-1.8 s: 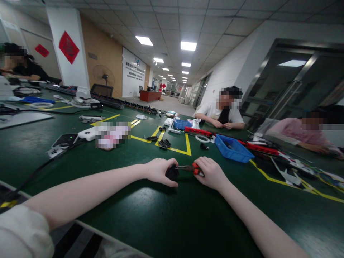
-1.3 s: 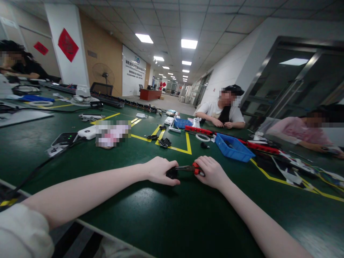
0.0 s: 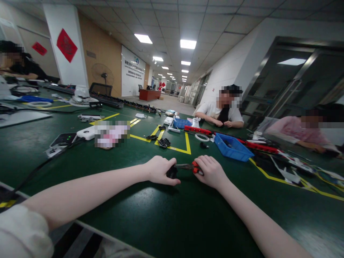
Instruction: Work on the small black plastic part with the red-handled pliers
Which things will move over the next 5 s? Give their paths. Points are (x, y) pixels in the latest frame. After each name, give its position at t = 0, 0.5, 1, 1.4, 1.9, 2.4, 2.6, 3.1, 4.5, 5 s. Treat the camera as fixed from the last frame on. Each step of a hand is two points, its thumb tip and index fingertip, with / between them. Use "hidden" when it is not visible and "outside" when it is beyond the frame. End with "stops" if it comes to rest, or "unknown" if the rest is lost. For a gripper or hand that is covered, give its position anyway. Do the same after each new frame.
small black plastic part: (171, 172) (171, 172) (171, 172) (170, 170) (170, 165) (171, 166) (172, 166) (172, 167) stops
left hand: (180, 183)/(173, 167) (181, 181)/(172, 168) (180, 182)/(173, 168) (174, 178)/(179, 160) (171, 171)/(181, 156) (175, 172)/(182, 159) (176, 171)/(183, 159) (178, 175)/(183, 163) (176, 176)/(179, 162) (179, 178)/(169, 169)

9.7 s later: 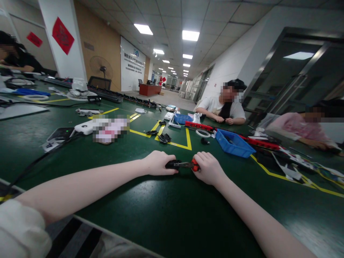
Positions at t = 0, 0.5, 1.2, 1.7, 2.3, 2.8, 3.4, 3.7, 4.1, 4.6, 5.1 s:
left hand: (177, 172)/(173, 164) (177, 172)/(172, 165) (177, 173)/(172, 165) (178, 174)/(173, 165) (178, 174)/(172, 165) (178, 174)/(172, 165) (179, 174)/(171, 166) (179, 174)/(172, 166) (178, 173)/(175, 164) (177, 174)/(181, 160) (178, 173)/(182, 161)

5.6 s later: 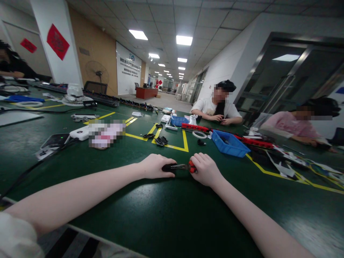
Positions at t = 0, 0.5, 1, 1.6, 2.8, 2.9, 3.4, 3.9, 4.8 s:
left hand: (174, 176)/(178, 165) (175, 175)/(178, 162) (173, 170)/(178, 161) (175, 174)/(179, 165) (176, 173)/(181, 162) (175, 174)/(181, 162) (175, 174)/(179, 164) (175, 172)/(173, 164) (173, 169)/(176, 162)

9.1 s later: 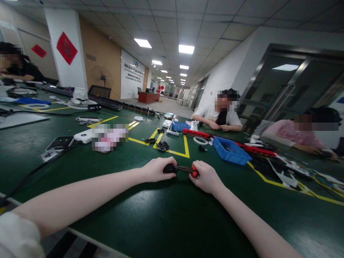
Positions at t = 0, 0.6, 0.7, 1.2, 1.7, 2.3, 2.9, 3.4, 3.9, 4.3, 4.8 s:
red-handled needle-nose pliers: (193, 171) (194, 171) (194, 171) (193, 172) (193, 173) (192, 171) (195, 173) (197, 167) (201, 172) (197, 174) (197, 176)
left hand: (174, 176)/(175, 168) (175, 177)/(175, 169) (174, 177)/(175, 169) (176, 180)/(175, 169) (174, 181)/(176, 171) stops
right hand: (192, 174)/(195, 173) (193, 174)/(194, 172) (192, 174)/(195, 172) (191, 175)/(193, 174) (191, 175)/(193, 174) (188, 174)/(191, 171) (195, 178)/(195, 167) (198, 172)/(198, 163) (202, 178)/(208, 169) (200, 180)/(203, 168) (200, 181)/(202, 169)

